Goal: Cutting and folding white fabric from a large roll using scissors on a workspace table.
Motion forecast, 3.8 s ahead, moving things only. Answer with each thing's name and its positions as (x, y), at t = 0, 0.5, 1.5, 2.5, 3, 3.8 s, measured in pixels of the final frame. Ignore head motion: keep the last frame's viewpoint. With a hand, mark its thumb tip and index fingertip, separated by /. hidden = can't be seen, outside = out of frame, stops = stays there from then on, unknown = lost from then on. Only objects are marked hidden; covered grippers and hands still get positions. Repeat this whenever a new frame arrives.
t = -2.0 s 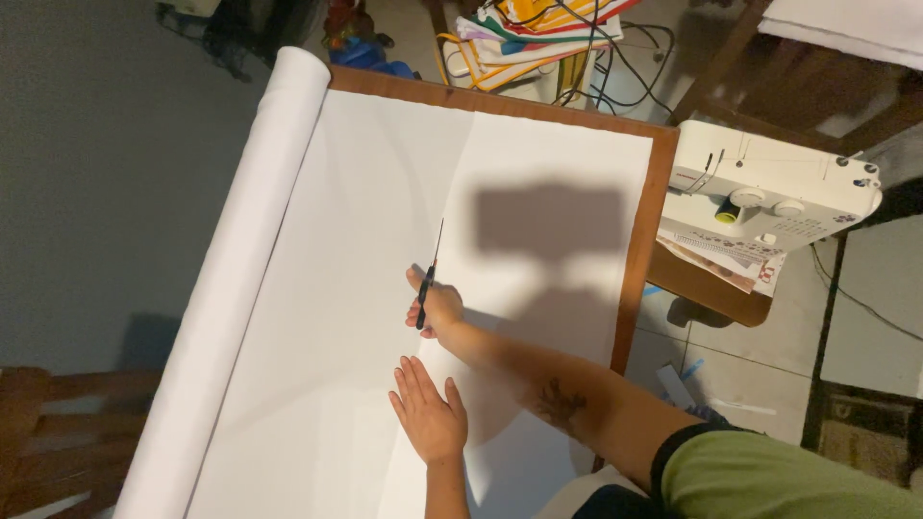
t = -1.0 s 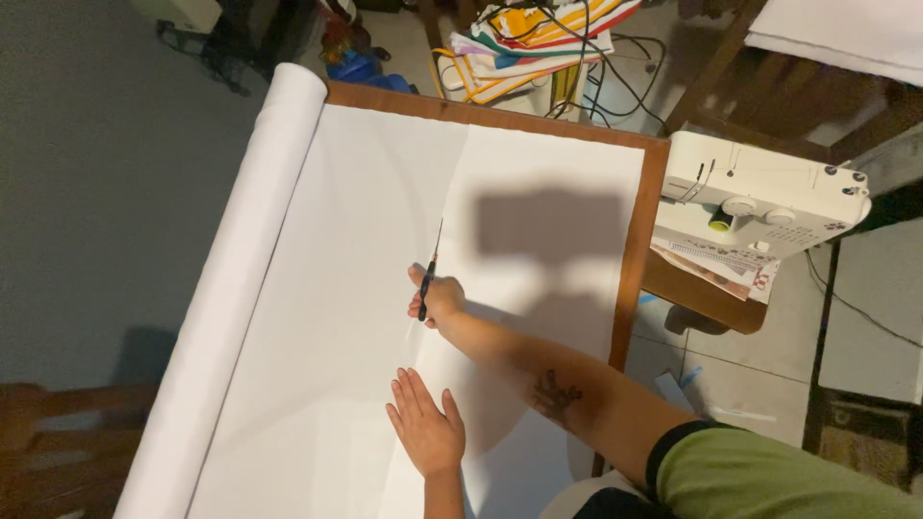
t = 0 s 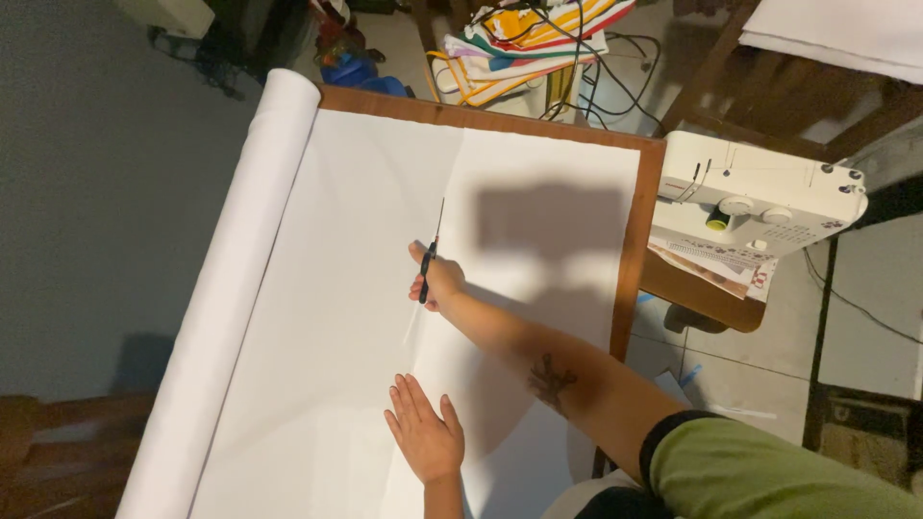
black and red scissors: (433, 249) (436, 239) (440, 220) (445, 203) (449, 187) (454, 168)
right hand: (410, 246)/(418, 279) (414, 237)/(421, 269) (418, 214)/(424, 247) (424, 199)/(431, 225) (427, 179)/(434, 212) (433, 162)/(441, 191)

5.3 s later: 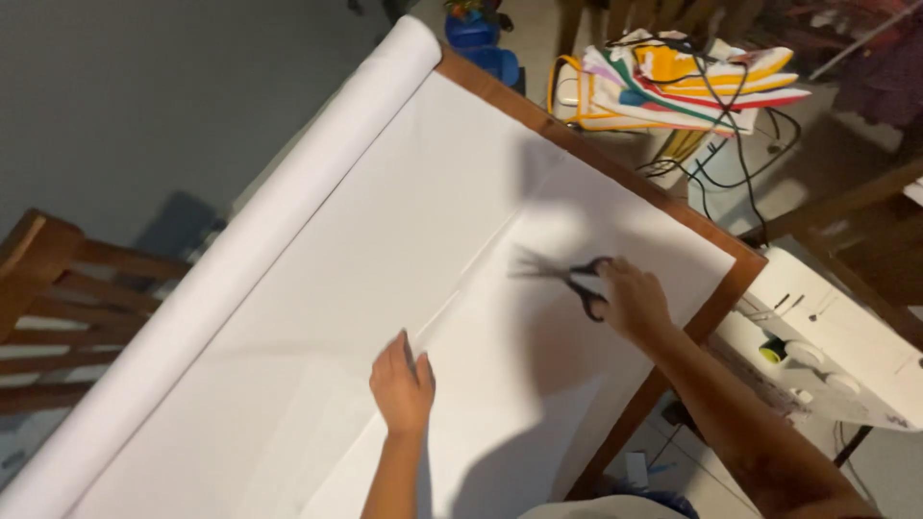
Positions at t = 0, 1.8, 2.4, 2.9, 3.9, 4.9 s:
black and red scissors: (565, 274) (569, 321) (561, 308) (556, 281) (482, 197) (482, 197)
white fabric strip: (483, 418) (483, 418) (483, 418) (483, 418) (429, 459) outside
left hand: (422, 355)/(401, 333) outside outside (491, 504)/(453, 490) (484, 497)/(445, 484) (456, 467)/(456, 442)
right hand: (590, 300)/(599, 268) (627, 484)/(630, 482) (577, 331)/(571, 290) (562, 286)/(559, 277) (627, 217)/(659, 209) (461, 376)/(460, 360)

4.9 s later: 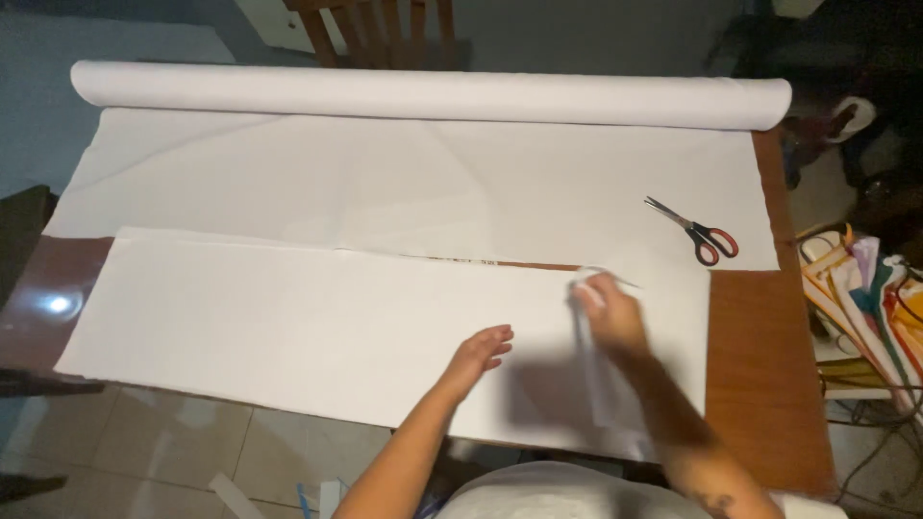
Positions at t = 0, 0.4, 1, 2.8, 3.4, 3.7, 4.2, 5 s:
white fabric strip: (382, 339) (334, 336) (332, 334) (352, 347) (374, 348) (361, 344) stops
left hand: (498, 335)/(506, 328) (384, 310)/(387, 316) (298, 282)/(301, 270) (161, 291)/(160, 296) (170, 280)/(172, 285) (153, 291)/(134, 302) (159, 285)/(161, 291) (135, 347)/(136, 354)
right hand: (574, 292)/(580, 286) (379, 342)/(387, 340) (497, 387)/(497, 392) (551, 330)/(562, 347) (567, 328)/(570, 355) (559, 331)/(554, 345) (543, 330)/(551, 343) (562, 333)/(553, 360)

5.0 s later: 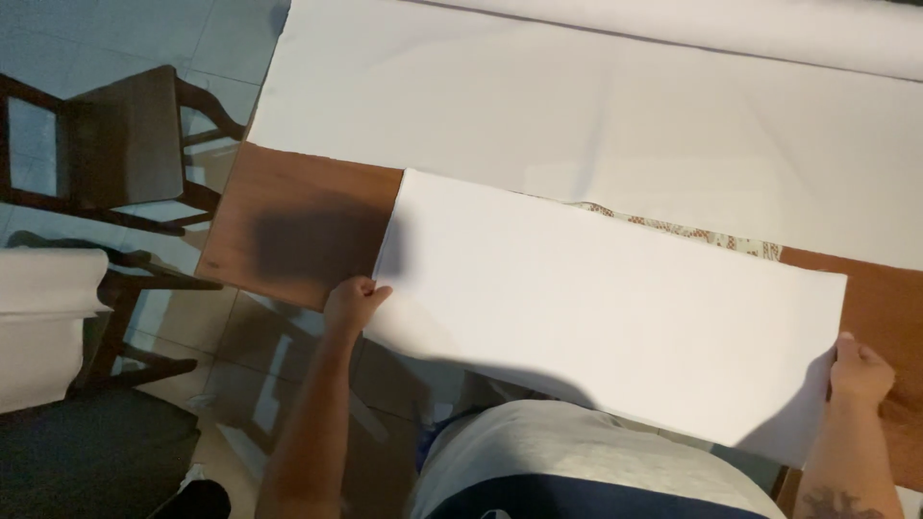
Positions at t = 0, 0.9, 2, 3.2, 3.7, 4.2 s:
white fabric strip: (603, 310) (592, 308) (597, 318) (557, 294) stops
left hand: (386, 289)/(377, 293) (380, 268)/(375, 277) (403, 237)/(398, 247) unknown
right hand: (849, 335)/(843, 364) (842, 358)/(828, 385) (844, 338)/(844, 366) (695, 313)/(722, 284) outside outside

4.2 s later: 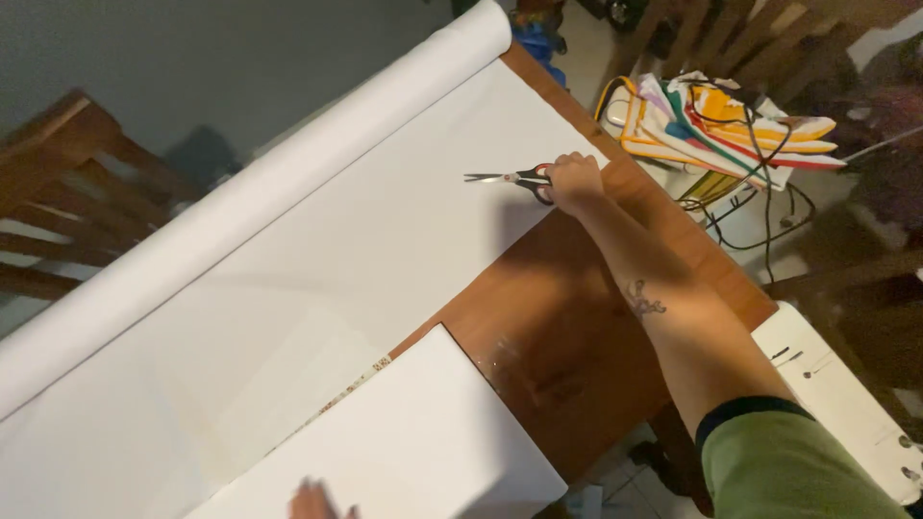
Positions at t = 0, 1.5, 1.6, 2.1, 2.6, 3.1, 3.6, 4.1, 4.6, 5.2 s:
black and red scissors: (519, 179) (551, 500) (555, 500) (556, 500) (561, 499) (550, 491) (556, 501) (557, 502) (561, 508) (553, 494)
white fabric strip: (387, 464) (387, 464) (387, 464) outside outside outside outside outside outside outside
left hand: (385, 500)/(350, 463) (529, 459)/(506, 422) (528, 458)/(506, 421) (529, 456)/(508, 420) (546, 470)/(525, 432) (550, 474)/(530, 436) (524, 428)/(502, 395) (532, 437)/(509, 400) (553, 453)/(531, 415) (539, 430)/(531, 399)
right hand: (539, 191)/(547, 180) outside outside outside (599, 515)/outside (584, 504)/outside (580, 512)/outside (579, 514)/outside (582, 518)/outside (578, 509)/outside

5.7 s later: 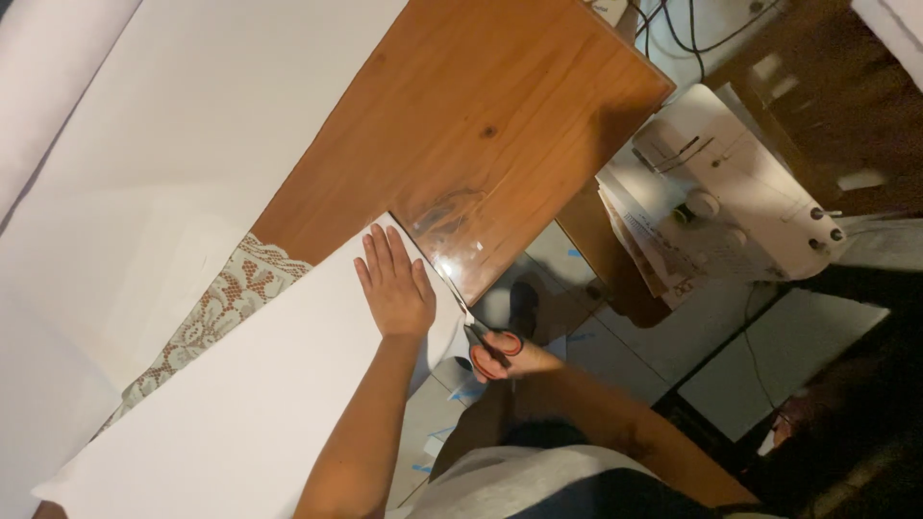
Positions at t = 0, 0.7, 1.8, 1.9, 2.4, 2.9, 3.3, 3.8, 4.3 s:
black and red scissors: (472, 323) (467, 310) (476, 307) (472, 298) (473, 275) (515, 115) (507, 86) stops
white fabric strip: (271, 407) (275, 406) (270, 413) (270, 414) (271, 410) (280, 365) (284, 329) (321, 319) (261, 382)
left hand: (419, 264)/(392, 232) (445, 281)/(414, 247) (487, 321)/(444, 270) (487, 324)/(445, 272) (491, 329)/(450, 275) (433, 195)/(393, 165) (404, 122)/(360, 103) (283, 395)/(246, 389) (272, 414)/(225, 410)
right hand: (485, 330)/(484, 361) (492, 318)/(478, 355) (493, 314)/(486, 349) (497, 304)/(485, 340) (485, 284)/(493, 313) (535, 146)/(544, 125) (521, 101)/(530, 95) (468, 196)/(494, 181) (288, 268)/(288, 254)

